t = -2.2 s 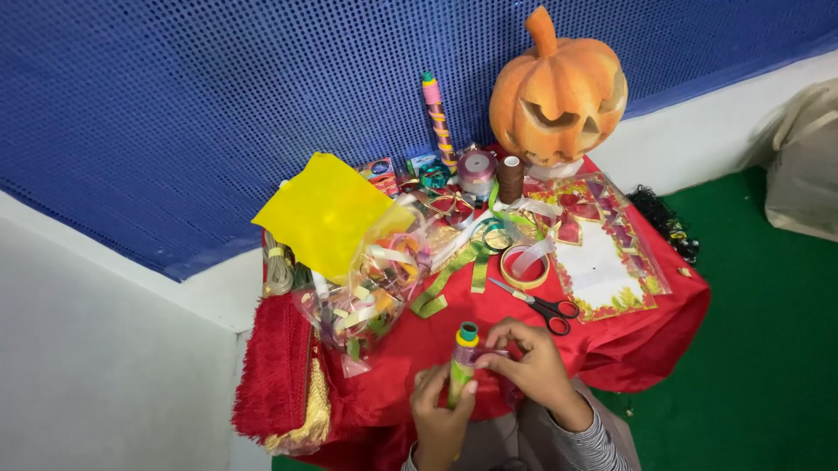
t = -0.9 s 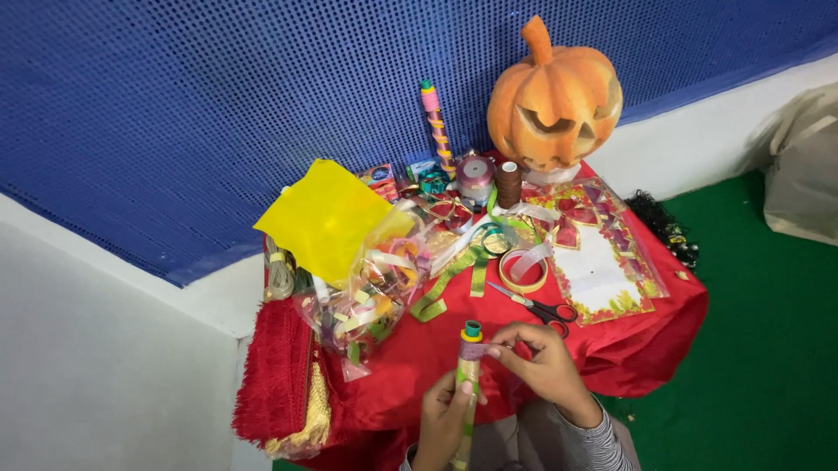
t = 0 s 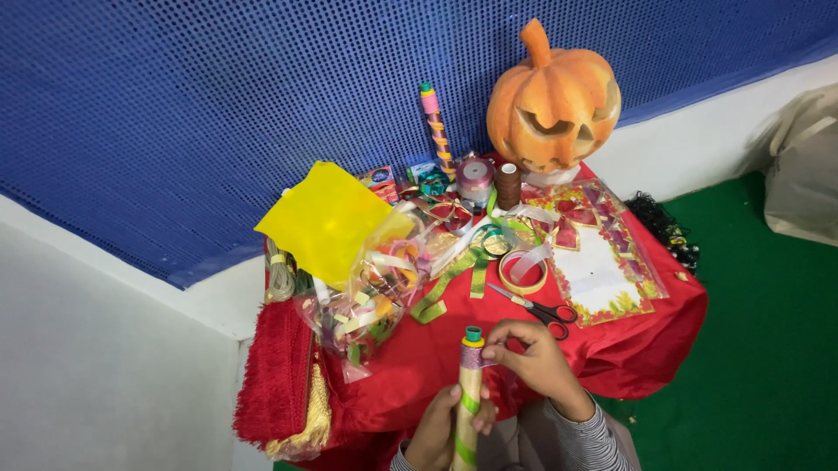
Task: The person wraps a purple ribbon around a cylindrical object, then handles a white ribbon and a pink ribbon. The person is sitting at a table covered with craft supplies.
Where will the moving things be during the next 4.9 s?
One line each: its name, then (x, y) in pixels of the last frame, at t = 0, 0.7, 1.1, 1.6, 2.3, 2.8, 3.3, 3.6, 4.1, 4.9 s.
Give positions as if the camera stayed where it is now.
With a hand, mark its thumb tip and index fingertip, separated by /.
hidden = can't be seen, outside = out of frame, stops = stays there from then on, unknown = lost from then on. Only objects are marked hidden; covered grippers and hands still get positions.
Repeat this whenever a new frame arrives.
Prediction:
cream tube with green spiral and teal tip: (467, 408) (480, 416) (486, 395) (469, 373) (458, 396) (460, 403) (458, 406) (456, 408) (458, 409) (468, 429)
purple glitter ribbon: (474, 356) (479, 373) (486, 355) (475, 351) (471, 345) (469, 347) (467, 353) (469, 354) (468, 354) (477, 385)
left hand: (459, 385)/(489, 396) (467, 386)/(512, 401) (485, 394)/(468, 362) (478, 379)/(466, 364) (463, 373)/(462, 380) (456, 373)/(478, 375) (452, 375)/(476, 383) (449, 377)/(472, 390) (453, 380)/(475, 392) (461, 400)/(482, 424)
right hand: (482, 350)/(488, 351) (477, 367)/(478, 355) (484, 348)/(486, 333) (476, 347)/(476, 332) (490, 346)/(491, 347) (483, 343)/(484, 344) (477, 351)/(479, 352) (483, 350)/(485, 349) (479, 347)/(479, 345) (491, 376)/(464, 365)

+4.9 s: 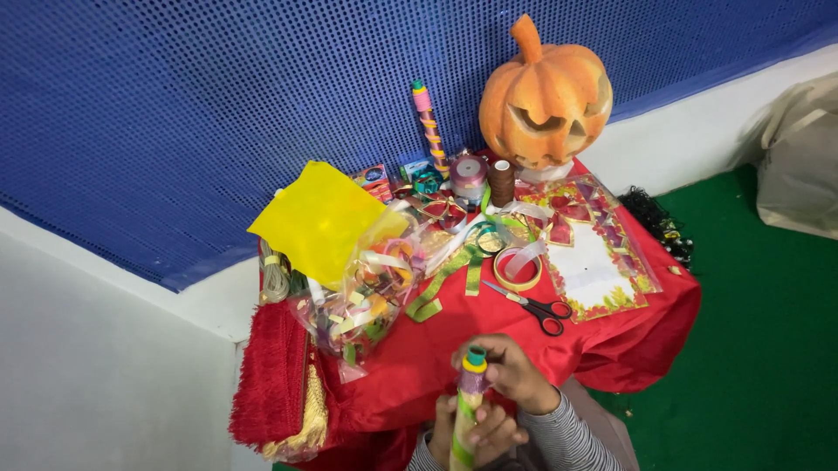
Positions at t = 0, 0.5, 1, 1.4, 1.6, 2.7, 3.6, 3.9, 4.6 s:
cream tube with green spiral and teal tip: (465, 425) (496, 428) (487, 374) (473, 366) (468, 367) (459, 384) (460, 398) (459, 398) (455, 406)
purple glitter ribbon: (473, 381) (497, 387) (494, 339) (478, 341) (476, 341) (464, 336) (465, 342) (465, 342) (465, 351)
left hand: (458, 396)/(478, 420) (496, 396)/(513, 398) (464, 368)/(452, 343) (488, 366)/(463, 335) (481, 361)/(466, 345) (469, 356)/(459, 357) (457, 361)/(478, 368) (455, 359)/(476, 368) (450, 363)/(468, 384)
right hand: (487, 372)/(460, 362) (507, 382)/(489, 366) (497, 333)/(495, 316) (482, 336)/(482, 322) (479, 338)/(480, 323) (481, 336)/(483, 337) (476, 335)/(478, 333) (476, 336)/(479, 334) (473, 346)/(463, 329)

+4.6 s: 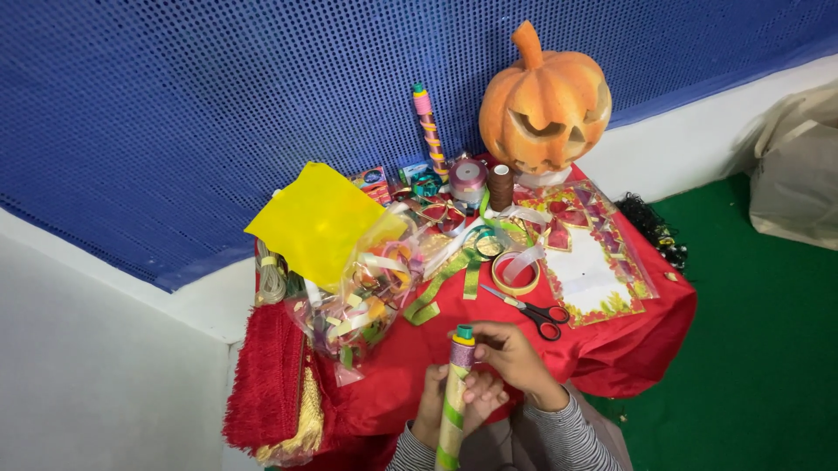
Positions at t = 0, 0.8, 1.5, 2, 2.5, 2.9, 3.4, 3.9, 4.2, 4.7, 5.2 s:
cream tube with green spiral and teal tip: (453, 408) (474, 417) (473, 379) (457, 388) (454, 391) (453, 397) (459, 403) (471, 423) (482, 435) (479, 375) (457, 386)
purple glitter ribbon: (463, 353) (478, 375) (481, 343) (470, 340) (469, 337) (465, 345) (467, 356) (482, 385) (488, 405) (487, 361) (462, 349)
left hand: (448, 365)/(466, 387) (470, 379)/(500, 382) (484, 357)/(476, 366) (464, 353)/(474, 362) (455, 353)/(471, 367) (447, 357)/(472, 385) (452, 368)/(468, 400) (464, 396)/(474, 433) (477, 402)/(514, 424) (492, 384)/(477, 352) (461, 359)/(460, 375)
right hand: (472, 348)/(462, 331) (485, 375)/(474, 350) (483, 339)/(480, 323) (486, 336)/(490, 335) (488, 333)/(488, 337) (480, 342)/(483, 342) (477, 350)/(483, 348) (502, 382)/(469, 375) (505, 407)/(480, 386) (490, 360)/(485, 338) (473, 350)/(474, 337)

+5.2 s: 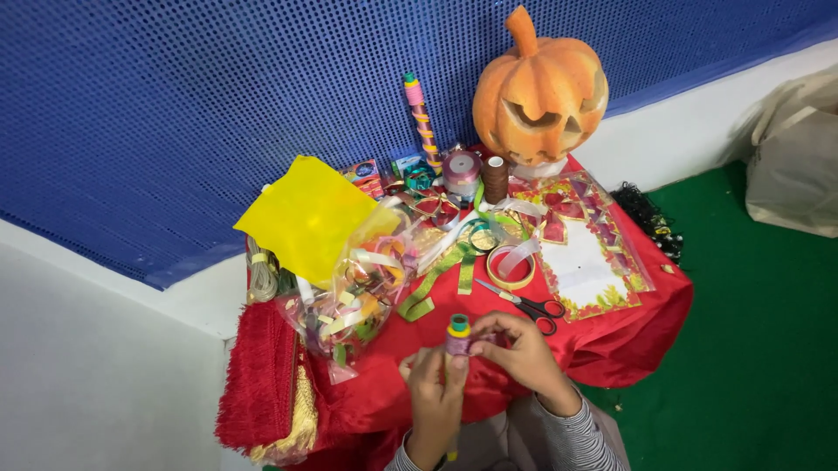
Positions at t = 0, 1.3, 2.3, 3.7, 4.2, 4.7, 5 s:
cream tube with green spiral and teal tip: (454, 383) (456, 403) (468, 421) (455, 382) (456, 387) (459, 394) (462, 402)
purple glitter ribbon: (460, 345) (460, 355) (478, 384) (455, 345) (457, 346) (457, 349) (455, 354)
left hand: (459, 356)/(458, 372) (442, 363)/(474, 381) (461, 376)/(497, 411) (450, 354)/(462, 363) (443, 359)/(464, 362) (441, 359)/(471, 367) (441, 363)/(470, 380)
right hand: (471, 347)/(471, 333) (473, 341)/(477, 342) (485, 372)/(465, 371) (478, 343)/(477, 340) (474, 336)/(473, 331) (474, 336)/(473, 332) (468, 343)/(468, 338)

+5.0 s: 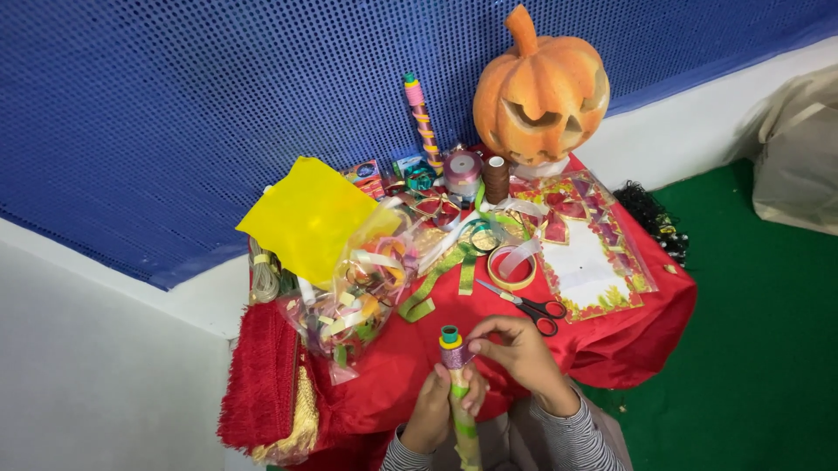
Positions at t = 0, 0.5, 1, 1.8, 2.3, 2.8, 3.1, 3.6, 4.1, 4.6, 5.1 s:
cream tube with green spiral and teal tip: (462, 404) (465, 417) (477, 421) (486, 388) (481, 382) (469, 385) (463, 381) (459, 389) (423, 393) (425, 379) (433, 380)
purple glitter ribbon: (456, 356) (463, 372) (479, 376) (482, 351) (478, 338) (463, 337) (458, 335) (457, 342) (415, 340) (425, 347) (434, 352)
left hand: (441, 365)/(471, 382) (445, 372)/(463, 406) (463, 371)/(473, 411) (458, 348)/(485, 331) (477, 343)/(492, 345) (464, 344)/(478, 356) (460, 343)/(467, 361) (456, 348)/(464, 369) (411, 344)/(430, 361) (424, 351)/(436, 374) (433, 357)/(442, 376)
right hand: (468, 344)/(469, 340) (475, 365)/(448, 340) (496, 368)/(471, 361) (481, 345)/(482, 328) (479, 334)/(483, 325) (496, 317)/(485, 318) (484, 335)/(479, 324) (466, 339)/(471, 336) (533, 292)/(530, 293) (634, 237)/(630, 242) (622, 242)/(621, 251)

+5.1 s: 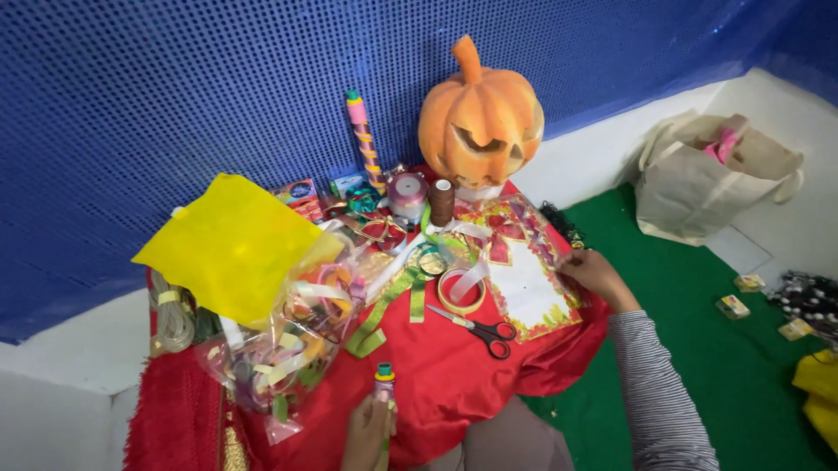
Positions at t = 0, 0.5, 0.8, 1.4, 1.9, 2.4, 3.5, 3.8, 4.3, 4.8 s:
cream tube with green spiral and teal tip: (384, 419) (402, 404) (443, 403) (456, 415) (458, 412) (459, 412) (469, 412) stops
purple glitter ribbon: (384, 387) (406, 365) (448, 351) (465, 367) (466, 369) (469, 368) (474, 374) stops
small cream piece of tape: hidden (565, 265) (577, 326) (492, 373) (482, 373) (478, 372) hidden hidden hidden hidden
left hand: (383, 394)/(393, 413) (406, 376)/(404, 400) (449, 359)/(459, 378) (467, 375)/(473, 394) (470, 376)/(475, 394) (473, 376)/(476, 392) (470, 380)/(483, 415) stops
right hand: (558, 263)/(556, 272) (580, 269)/(572, 271) (583, 323)/(586, 333) (501, 370)/(505, 376) (491, 370)/(497, 378) (488, 369)/(492, 376) (476, 380)/(480, 317) (474, 373)/(482, 315) (484, 373)/(488, 312) (479, 375)/(492, 310)

